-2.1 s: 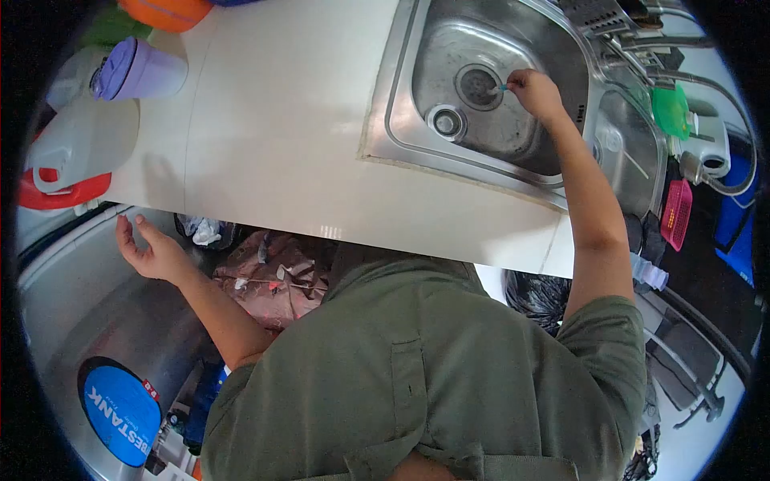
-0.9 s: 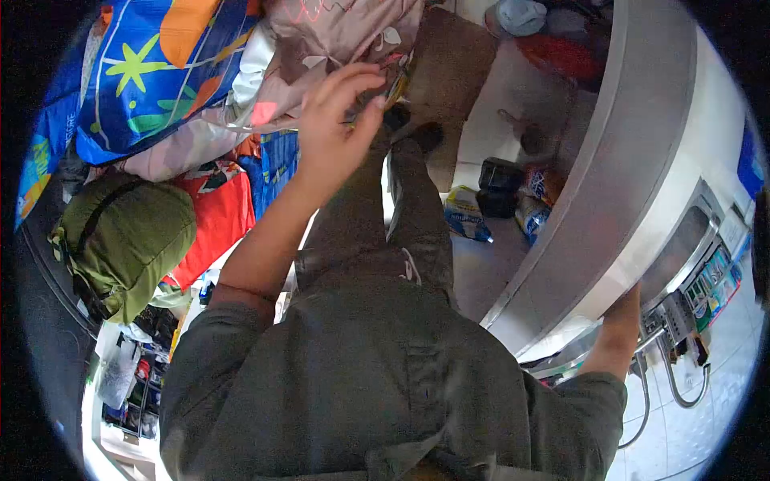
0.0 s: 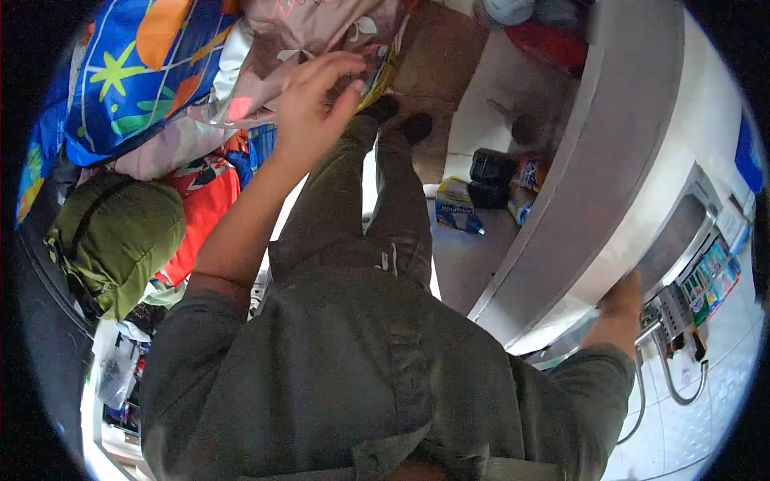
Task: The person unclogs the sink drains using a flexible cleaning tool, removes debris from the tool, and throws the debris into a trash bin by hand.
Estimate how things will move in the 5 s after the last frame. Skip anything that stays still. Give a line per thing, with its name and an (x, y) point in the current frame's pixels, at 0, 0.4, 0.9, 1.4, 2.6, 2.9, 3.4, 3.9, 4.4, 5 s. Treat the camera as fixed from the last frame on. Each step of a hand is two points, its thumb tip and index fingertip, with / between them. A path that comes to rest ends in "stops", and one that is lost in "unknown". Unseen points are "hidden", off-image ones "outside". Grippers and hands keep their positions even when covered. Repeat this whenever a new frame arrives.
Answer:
flexible drain cleaning tool with teal handle: hidden (635, 239) (661, 259) (675, 289) (665, 338) (647, 315) (640, 277) (630, 243) (619, 214) (645, 260)
left hand: (357, 86)/(359, 68) (403, 67)/(408, 48) (492, 75)/(508, 58) (691, 242)/(711, 233) (701, 310)/(702, 306) (710, 279)/(711, 273) (717, 251)/(718, 247) (716, 250)/(716, 245) (720, 249)/(720, 245) (703, 250)/(704, 246)
right hand: (627, 216)/(620, 216) (640, 243)/(634, 248) (666, 279)/(660, 279) (677, 309)/(672, 313) (656, 366)/(647, 368) (644, 336)/(634, 336) (637, 237)/(634, 237) (625, 205)/(622, 203) (622, 215)/(620, 211) (638, 281)/(638, 277)

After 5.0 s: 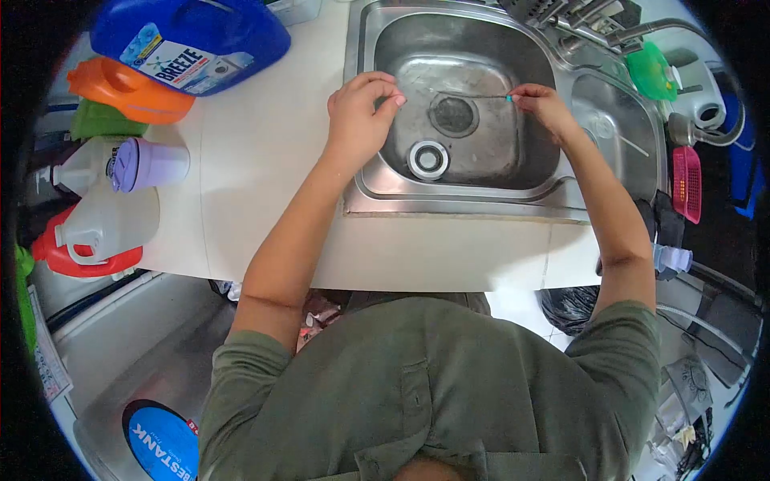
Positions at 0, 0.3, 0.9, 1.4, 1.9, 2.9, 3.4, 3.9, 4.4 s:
flexible drain cleaning tool with teal handle: (484, 97) (514, 92) (541, 100) (538, 119) (530, 123) (553, 134) (538, 118) (518, 103) (518, 91)
left hand: (399, 99)/(395, 96) (425, 88)/(418, 84) (489, 82)/(488, 75) (458, 69)/(451, 64) (429, 78)/(427, 75) (444, 117)/(445, 113) (369, 60)/(369, 55) (143, 300)/(141, 301) (185, 289)/(182, 290)
right hand: (512, 98)/(508, 97) (550, 102)/(544, 99) (581, 117)/(573, 111) (568, 126)/(564, 123) (557, 133)/(556, 127) (577, 147)/(574, 141) (569, 129)/(566, 123) (555, 113)/(552, 106) (554, 102)/(549, 96)

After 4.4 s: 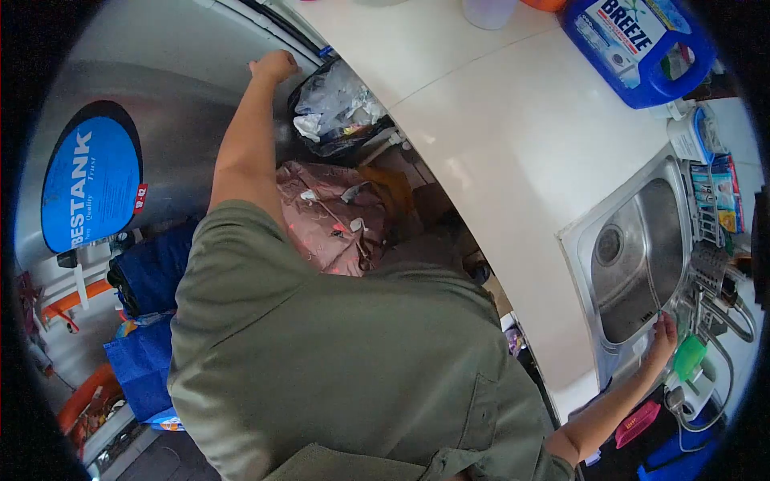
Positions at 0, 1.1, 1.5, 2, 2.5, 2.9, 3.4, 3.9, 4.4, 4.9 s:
flexible drain cleaning tool with teal handle: (656, 291) (647, 293) (647, 293) (648, 291) (647, 300) (651, 318) (651, 350) (647, 356) (648, 355) (647, 341)
left hand: (300, 72)/(293, 69) (309, 65)/(300, 63) (305, 64)/(295, 60) (299, 47)/(311, 69) outside (669, 193)/(681, 189) (613, 241)/(612, 240) (607, 241)/(605, 237) (618, 242)/(619, 238) (657, 241)/(655, 234)
right hand: (661, 318)/(661, 312) (654, 324)/(655, 318) (652, 324)/(654, 318) (653, 323)/(654, 317) (651, 321)/(651, 321) (652, 335)/(654, 334) (645, 370)/(647, 368) (639, 376)/(640, 376) (642, 375)/(643, 373) (642, 364)/(641, 363)

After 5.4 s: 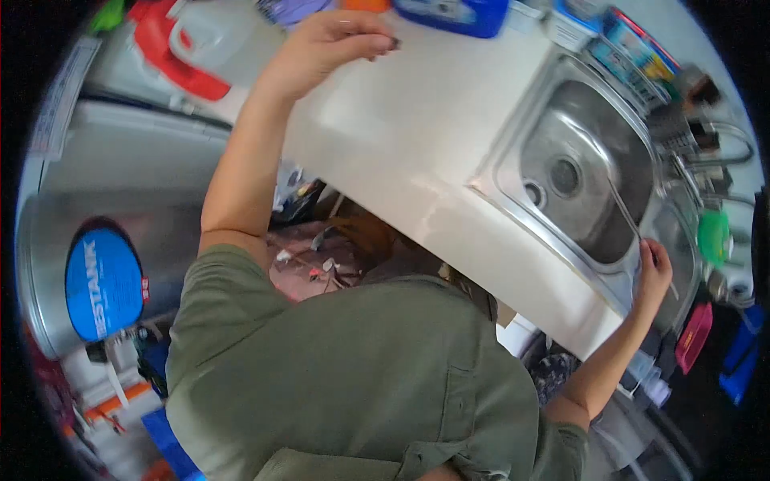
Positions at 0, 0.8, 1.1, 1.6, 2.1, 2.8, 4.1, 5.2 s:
flexible drain cleaning tool with teal handle: (627, 214) (626, 190) (622, 201) (591, 182) (574, 174) hidden (584, 175) (567, 176)
left hand: (384, 47)/(392, 45) (231, 157)/(231, 153) (232, 144)/(225, 133) (253, 88)/(241, 82) (237, 116)/(223, 111) (238, 133)/(227, 131) (247, 132)/(238, 130) (252, 136)/(242, 134)
right hand: (644, 244)/(644, 242) (647, 214)/(646, 213) (642, 223)/(643, 221) (607, 189)/(608, 186) (584, 173)/(582, 168) (559, 177)/(564, 177) (590, 175)/(598, 177) (565, 177)/(566, 176)

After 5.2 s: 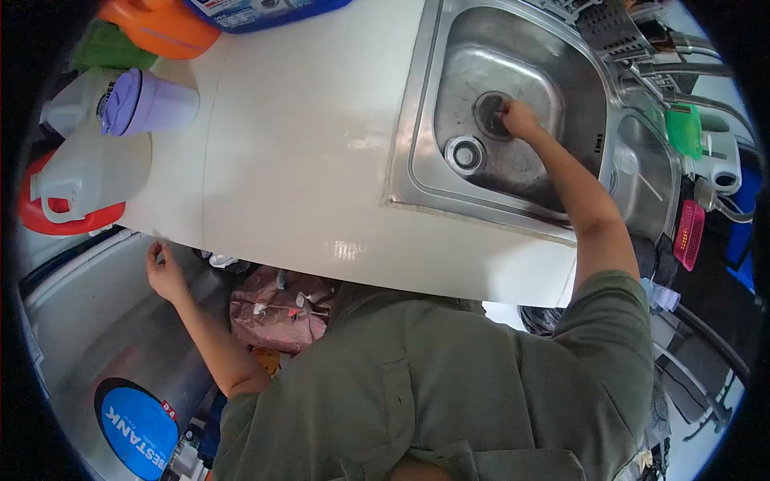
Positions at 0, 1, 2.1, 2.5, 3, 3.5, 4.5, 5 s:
flexible drain cleaning tool with teal handle: (500, 113) hidden hidden (523, 113) (573, 102) (591, 131) (662, 204) (679, 228)
round metal sink strainer: (464, 154) (464, 154) (464, 154) (464, 154) (464, 154) (464, 154) (490, 121) (496, 115)
left hand: (163, 243)/(155, 244) (162, 249)/(156, 249) (162, 252)/(155, 253) (164, 244)/(158, 244) (136, 202)/(126, 195) (576, 126)/(574, 119) (486, 113)/(485, 101) (523, 103)/(517, 94)
right hand: (499, 115)/(499, 113) (494, 114)/(491, 110) (498, 121)/(496, 118) (543, 114)/(543, 113) (597, 127)/(591, 129) (606, 145)/(611, 137) unknown

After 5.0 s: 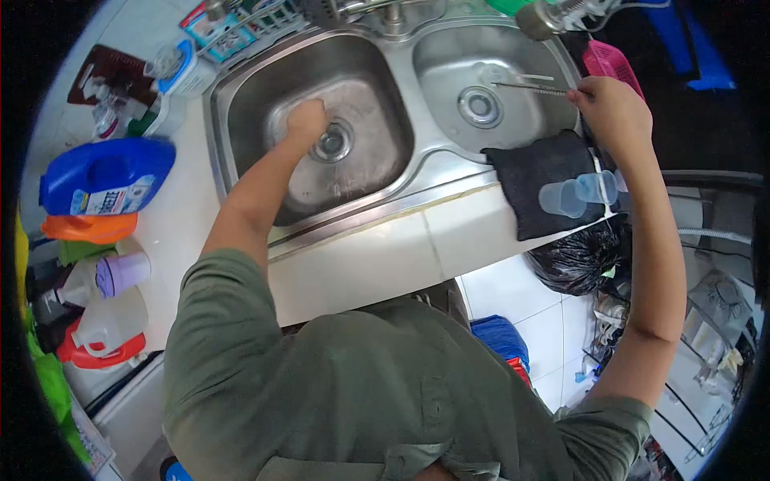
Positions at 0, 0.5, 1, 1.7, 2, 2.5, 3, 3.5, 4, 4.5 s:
flexible drain cleaning tool with teal handle: (539, 88) (572, 86) (578, 89) (501, 99) (486, 97) (488, 95) (485, 100) (481, 104) (478, 109) (499, 101)
round metal sink strainer: (479, 106) (490, 110) (468, 102) (433, 91) stops
left hand: (330, 118)/(323, 114) (479, 115)/(479, 109) (477, 126)/(477, 121) (418, 62)/(410, 60) (308, 129)/(300, 126) (286, 149)/(278, 148) (287, 143)/(279, 142) (276, 157)/(270, 156) (261, 172)/(254, 172) (275, 147)/(268, 147)
right hand: (574, 93)/(587, 94) (605, 87)/(606, 86) (616, 95)/(610, 93) (523, 90)/(522, 91) (498, 89)/(496, 88) (502, 88)/(502, 87) (502, 95)/(501, 94) (475, 110)/(477, 110) (479, 107)/(482, 104) (516, 97)/(518, 96)

